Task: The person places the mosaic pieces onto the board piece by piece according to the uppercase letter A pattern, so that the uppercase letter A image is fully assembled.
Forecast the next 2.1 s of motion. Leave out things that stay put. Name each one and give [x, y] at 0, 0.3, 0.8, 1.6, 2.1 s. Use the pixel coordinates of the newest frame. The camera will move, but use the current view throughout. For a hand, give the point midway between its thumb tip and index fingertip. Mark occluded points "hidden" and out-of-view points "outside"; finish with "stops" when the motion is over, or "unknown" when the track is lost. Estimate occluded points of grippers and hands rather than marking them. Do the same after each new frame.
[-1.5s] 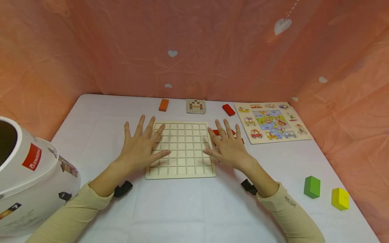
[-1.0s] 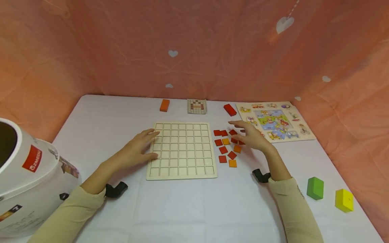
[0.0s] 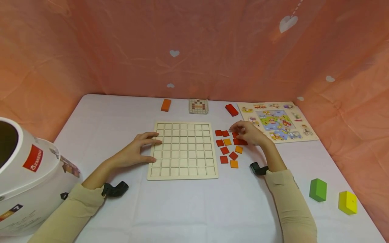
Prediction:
red square mosaic tile: [235, 134] [235, 134] [197, 123] [184, 125] [184, 126]
right hand: [231, 133] [230, 133] [195, 122] [180, 122] [183, 121]

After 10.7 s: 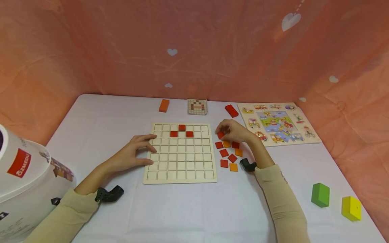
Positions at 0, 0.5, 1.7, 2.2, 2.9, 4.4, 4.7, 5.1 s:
red square mosaic tile: [220, 135] [196, 127] [166, 139] [166, 140] hidden [164, 141] stops
red square mosaic tile: [219, 145] [219, 145] [219, 145] [219, 145] [219, 145] [219, 144] [220, 142] [214, 138]
right hand: [216, 136] [192, 127] [163, 137] [165, 147] unknown

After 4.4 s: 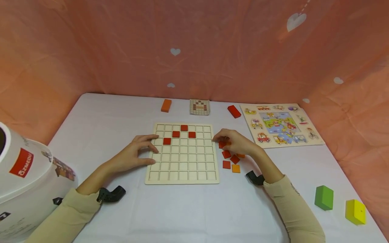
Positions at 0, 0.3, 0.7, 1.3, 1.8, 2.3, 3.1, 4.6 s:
red square mosaic tile: [222, 144] [222, 143] [217, 139] [176, 157] [176, 157] [176, 156] [168, 149] [167, 149]
right hand: [214, 145] [216, 144] [211, 141] [175, 142] [171, 156] [173, 158] [169, 148] [209, 145]

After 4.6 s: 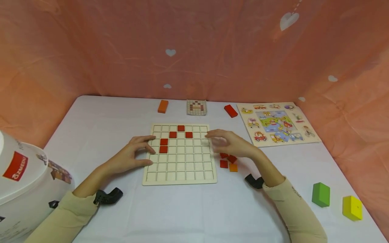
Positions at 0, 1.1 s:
right hand: [206, 145] [231, 145]

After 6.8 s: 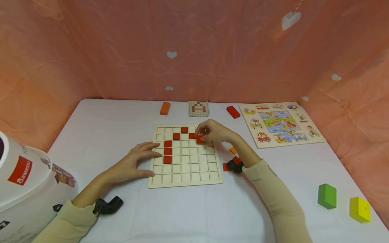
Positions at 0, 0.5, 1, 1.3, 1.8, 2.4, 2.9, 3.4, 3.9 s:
red square mosaic tile: [226, 167] [226, 167] [226, 167] [226, 167] [226, 167] [227, 169] [226, 167] [227, 164] [208, 147]
right hand: [196, 139] [198, 140] [199, 139] [204, 141] [219, 164] [218, 168] [218, 166] [218, 164] [205, 149]

